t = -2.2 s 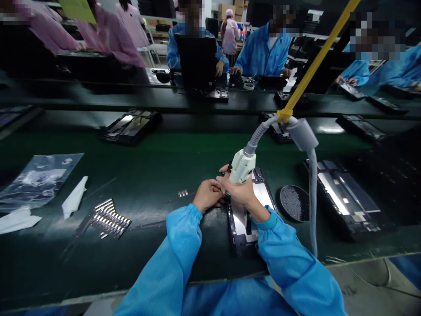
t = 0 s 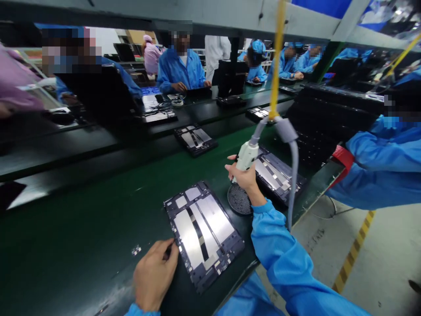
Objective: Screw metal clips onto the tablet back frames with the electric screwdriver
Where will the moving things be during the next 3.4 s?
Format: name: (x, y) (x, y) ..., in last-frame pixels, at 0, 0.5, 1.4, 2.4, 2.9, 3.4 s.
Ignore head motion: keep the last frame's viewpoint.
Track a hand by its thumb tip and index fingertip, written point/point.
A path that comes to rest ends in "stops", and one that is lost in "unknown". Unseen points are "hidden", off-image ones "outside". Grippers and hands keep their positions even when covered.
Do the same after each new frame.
white electric screwdriver: (246, 157) (188, 182) (177, 193) (217, 194) (214, 190) (212, 186)
black and silver tablet back frame: (203, 233) (203, 233) (208, 230) (96, 177) (92, 173) (92, 173)
black and silver tablet back frame: (195, 140) (195, 140) (195, 140) (195, 140) (171, 142) (191, 173)
left hand: (174, 243)/(176, 242) (163, 250)/(169, 243) (235, 285)/(234, 273) (118, 198)/(124, 192) (165, 168)/(169, 163) (169, 197)/(170, 181)
right hand: (226, 165)/(229, 160) (165, 204)/(168, 194) (152, 218)/(159, 213) (189, 210)/(192, 198) unknown

